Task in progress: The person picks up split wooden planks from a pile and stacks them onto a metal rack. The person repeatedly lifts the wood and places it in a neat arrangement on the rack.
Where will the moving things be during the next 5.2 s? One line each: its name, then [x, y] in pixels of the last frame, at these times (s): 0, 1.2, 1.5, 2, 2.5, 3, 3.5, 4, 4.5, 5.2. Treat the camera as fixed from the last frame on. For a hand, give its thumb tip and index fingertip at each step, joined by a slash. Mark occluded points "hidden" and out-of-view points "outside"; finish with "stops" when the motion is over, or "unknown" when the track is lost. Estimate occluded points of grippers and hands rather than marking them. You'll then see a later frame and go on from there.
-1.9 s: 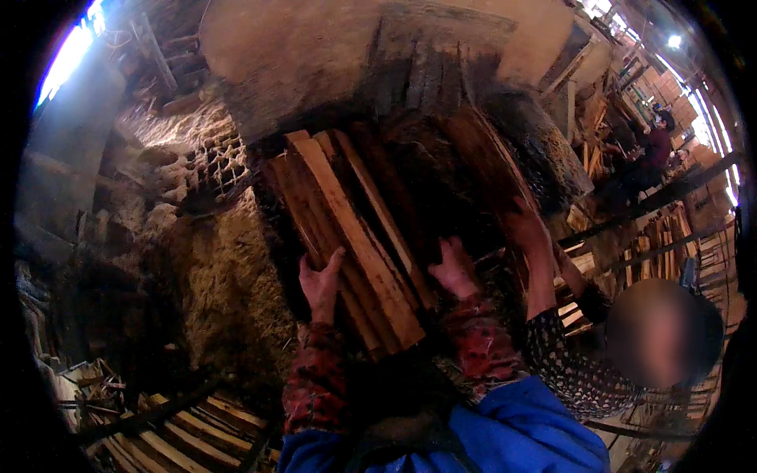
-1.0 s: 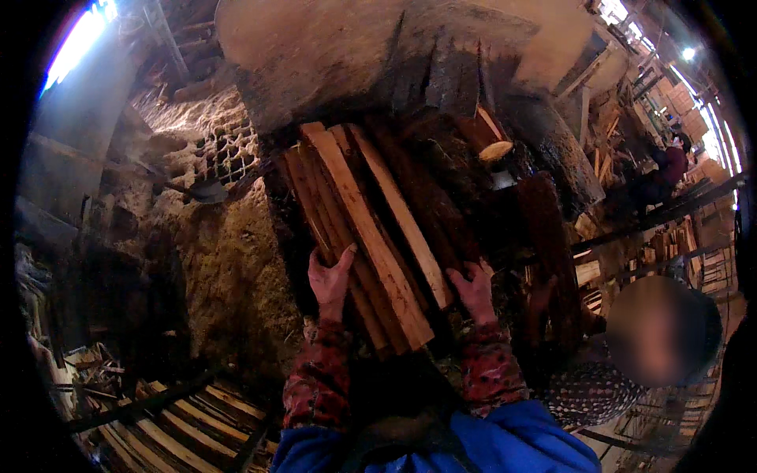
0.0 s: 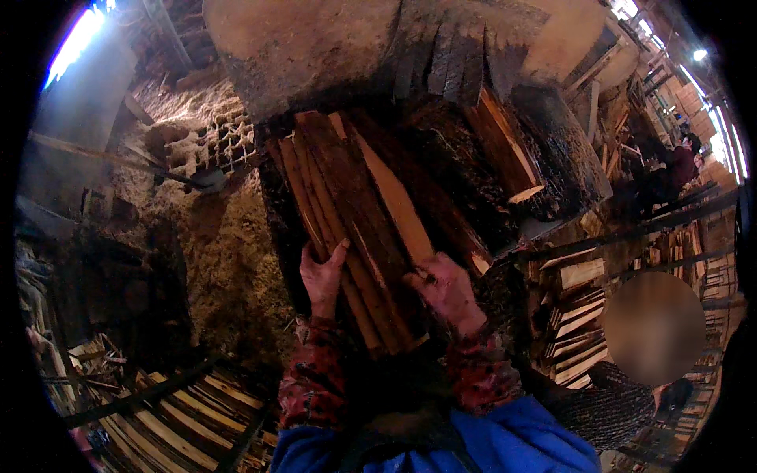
bundle of split wooden planks: [349, 236] [349, 232] [347, 232] [352, 231] [351, 234] [353, 231] [347, 242] [339, 253] [338, 248] [352, 243]
wide reddish bark slab: hidden hidden hidden [418, 179] [391, 165] [367, 202] [359, 217] [350, 226] stops
thick bark plank with pale stripe: hidden hidden hidden hidden [446, 195] [451, 201] [447, 226] [441, 231] [440, 213] [411, 204]
left hand: [339, 246]/[324, 241] [340, 243]/[327, 237] [336, 242]/[325, 238] [334, 242]/[321, 240] [339, 243]/[325, 242] [336, 244]/[324, 237] [317, 244]/[307, 239] [312, 251]/[294, 243] [309, 251]/[298, 240] [331, 247]/[323, 243]
right hand: [415, 278]/[422, 258] [409, 282]/[414, 261] [415, 274]/[419, 255] [448, 252]/[461, 221] [422, 269]/[446, 226] [468, 278]/[485, 252] [482, 278]/[481, 270] [468, 294]/[480, 283] [470, 292]/[473, 287] [465, 300]/[460, 291]

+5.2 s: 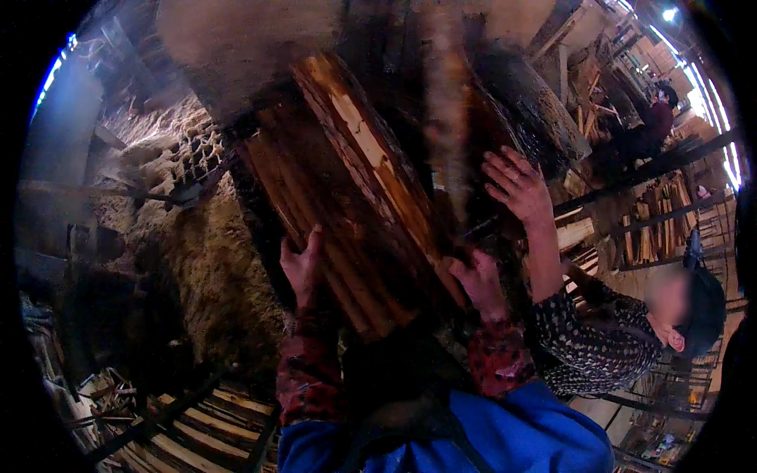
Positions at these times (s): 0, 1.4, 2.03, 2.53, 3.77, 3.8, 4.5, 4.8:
bundle of split wooden planks: [331, 225] [335, 226] [336, 224] [337, 225] [342, 221] [341, 220] [343, 222] [349, 220]
thick bark plank with pale stripe: [378, 171] [346, 200] [349, 199] [350, 199] [356, 194] [356, 194] [356, 196] [366, 198]
narrow pale split plank: hidden [406, 175] [406, 168] [409, 170] [390, 162] [389, 161] [377, 173] [389, 178]
right hand: [453, 261]/[448, 253] [430, 248]/[439, 218] [435, 238]/[454, 194] [445, 237]/[448, 203] [421, 188]/[433, 174] [420, 187]/[430, 174] [403, 224]/[407, 206] [455, 204]/[460, 182]

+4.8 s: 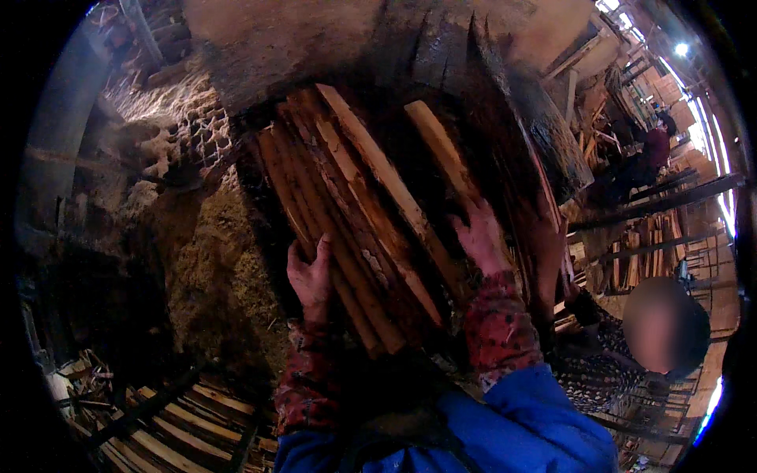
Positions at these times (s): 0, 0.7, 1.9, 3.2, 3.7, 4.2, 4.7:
bundle of split wooden planks: [352, 231] [353, 229] [351, 297] [381, 358] [375, 360] [385, 387] outside
thick bark plank with pale stripe: [373, 210] [370, 210] [364, 287] [381, 347] [371, 351] [380, 386] outside
narrow pale split plank: [396, 192] [393, 191] [393, 270] [390, 323] [343, 330] [356, 426] outside
left hand: [320, 240]/[309, 236] [316, 237]/[308, 234] [313, 333]/[323, 325] [380, 396]/[372, 381] [375, 396]/[364, 380] [388, 407]/[392, 386] outside
right hand: [458, 224]/[465, 203] [423, 192]/[428, 177] [418, 292]/[421, 276] [415, 333]/[406, 295] [387, 317]/[376, 307] [372, 366]/[373, 364] outside

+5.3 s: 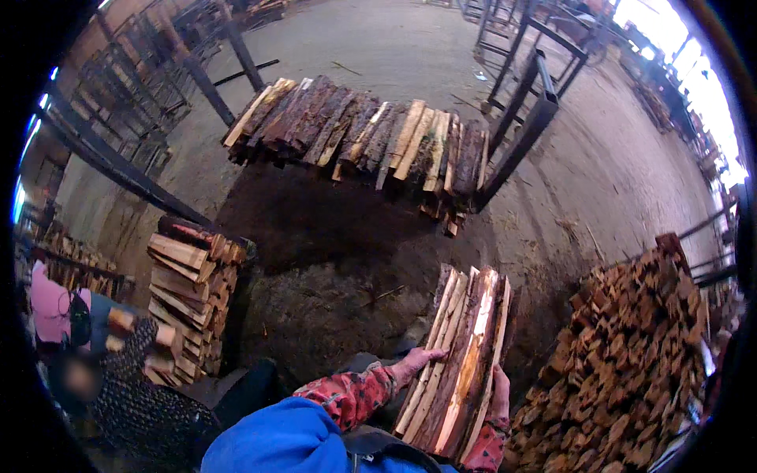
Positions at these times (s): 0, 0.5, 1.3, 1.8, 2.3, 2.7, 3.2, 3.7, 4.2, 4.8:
bundle of split wooden planks: [459, 357] [452, 243] [375, 108] [358, 69] [313, 36] [325, 57] stops
thick bark plank with pale stripe: [472, 357] [459, 246] [387, 118] [368, 79] [323, 45] [321, 66] [316, 67] [316, 67] [316, 67] hidden
narrow pale split plank: [496, 357] [488, 249] [427, 133] [404, 97] [350, 55] [357, 65] [349, 71] [349, 71] [349, 71] hidden
left hand: [445, 352]/[445, 357] [418, 266]/[427, 273] [360, 147]/[369, 156] [346, 119]/[355, 130] [304, 64]/[309, 72] [305, 93]/[292, 88] [279, 126]/[273, 123] [260, 150]/[252, 151] [293, 142]/[286, 143] [334, 156]/[328, 149]
right hand: [494, 367]/[486, 374] [494, 257]/[490, 275] [438, 141]/[438, 165] [412, 104]/[414, 121] [352, 65]/[362, 82] [326, 111]/[347, 101] [324, 162]/[342, 170] [336, 169]/[352, 180] [328, 316]/[326, 321] [273, 318]/[268, 317]

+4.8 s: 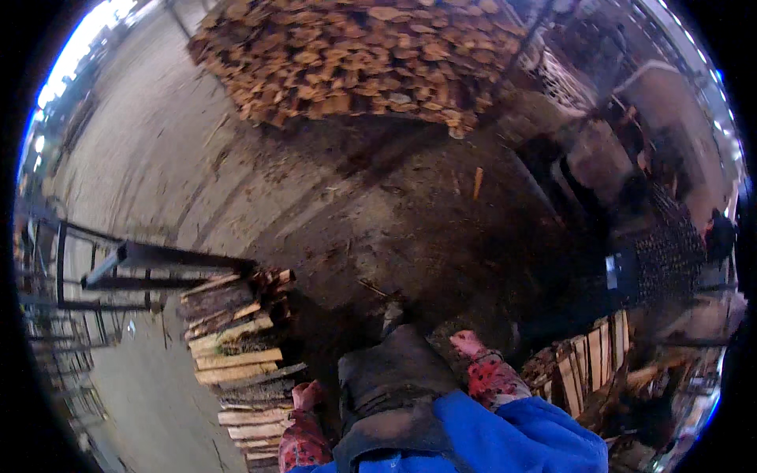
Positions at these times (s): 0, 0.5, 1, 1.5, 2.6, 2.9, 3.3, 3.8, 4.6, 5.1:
bark-edged plank with orange stripe: hidden hidden [610, 130] [610, 130] [610, 130] [610, 130] [610, 130] [615, 133] [621, 139] [628, 146]
left hand: [317, 380]/[316, 387] [335, 344]/[333, 353] [367, 262]/[365, 252] [415, 182]/[417, 189] [528, 142]/[527, 145] [553, 137]/[555, 144] [574, 135]/[583, 143] [600, 146]/[597, 143] [606, 147]/[601, 144] [616, 155]/[612, 150]
right hand: [450, 339]/[453, 342] [459, 315]/[460, 319] [490, 298]/[484, 294] [490, 285]/[486, 290] [572, 182]/[573, 186] [608, 168]/[611, 171] [620, 166]/[623, 171] [614, 183]/[623, 181] [631, 198]/[633, 204] [635, 194]/[631, 197]

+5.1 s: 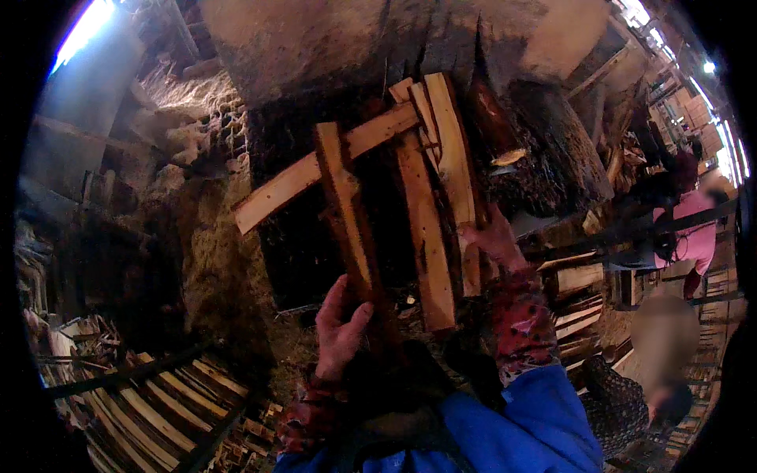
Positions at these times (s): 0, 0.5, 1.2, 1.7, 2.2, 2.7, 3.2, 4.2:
bark-edged plank with orange stripe: [352, 231] [415, 207] [395, 180] [396, 199] [404, 198] [398, 201] [400, 206] [337, 201]
flat pale slab with bark back: [322, 163] [322, 163] [346, 212] [373, 205] [373, 203] [368, 203] [372, 205] [306, 203]
pale curved plank: [455, 177] [458, 182] [415, 177] hidden hidden hidden hidden hidden
thin pale-edged plank: hidden hidden [450, 167] [450, 167] [450, 167] [450, 167] [436, 168] [353, 162]
left hand: [368, 306]/[345, 276] [381, 256]/[370, 232] [326, 270]/[309, 245] [377, 255]/[365, 244] [383, 245]/[370, 238] [362, 257]/[358, 240] [380, 253]/[370, 234] [288, 240]/[329, 232]
right hand: [480, 230]/[471, 205] [454, 238]/[468, 216] [420, 256]/[441, 218] [418, 282]/[437, 241] [418, 297]/[434, 257] [458, 283]/[474, 250] [446, 249]/[457, 224] [378, 265]/[388, 234]

